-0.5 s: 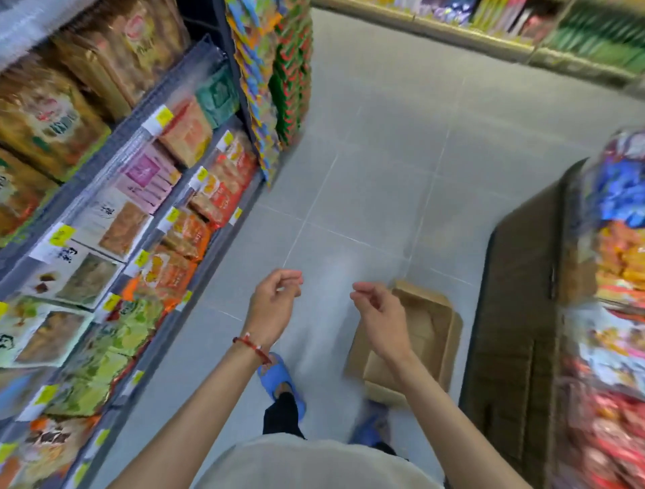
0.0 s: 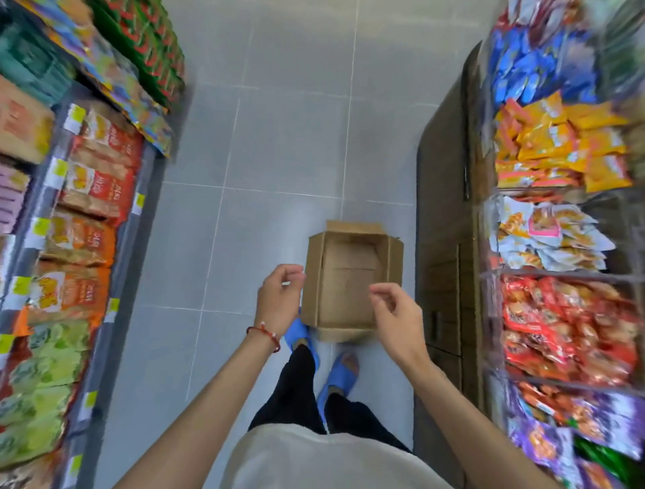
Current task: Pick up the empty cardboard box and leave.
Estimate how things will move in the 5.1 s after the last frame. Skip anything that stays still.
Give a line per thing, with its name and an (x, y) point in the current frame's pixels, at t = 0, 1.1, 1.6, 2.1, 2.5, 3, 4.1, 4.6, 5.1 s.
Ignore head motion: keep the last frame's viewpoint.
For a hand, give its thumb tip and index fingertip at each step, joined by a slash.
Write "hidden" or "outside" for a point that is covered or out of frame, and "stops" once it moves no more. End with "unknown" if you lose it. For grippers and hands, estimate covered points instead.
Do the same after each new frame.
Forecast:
open empty cardboard box: (351, 280) (354, 275) (354, 274) (351, 262) (328, 222) (329, 139) outside outside outside
left hand: (297, 276)/(304, 271) (329, 277)/(319, 261) (322, 284)/(326, 257) (324, 260)/(313, 234) (291, 214)/(270, 177) (290, 113)/(264, 59) outside outside outside
right hand: (377, 296)/(370, 287) (382, 286)/(391, 272) (376, 286)/(393, 270) (376, 276)/(399, 257) (366, 236)/(398, 207) (376, 143)/(412, 113) outside outside outside

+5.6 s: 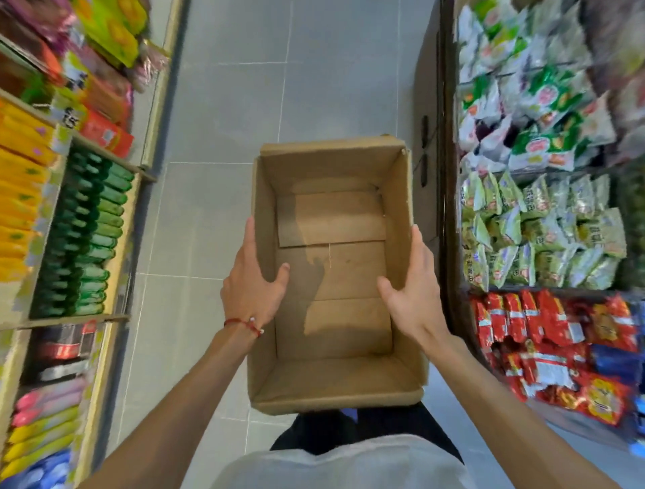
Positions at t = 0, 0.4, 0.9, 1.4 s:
open empty cardboard box: (334, 274) (353, 201) (356, 205) (369, 217)
left hand: (291, 262)/(247, 214) (318, 195)/(300, 156) (337, 200)/(327, 174) (352, 221)/(342, 195)
right hand: (377, 276)/(416, 223) (384, 209)/(417, 173) (374, 219)/(401, 194) (389, 229)/(411, 207)

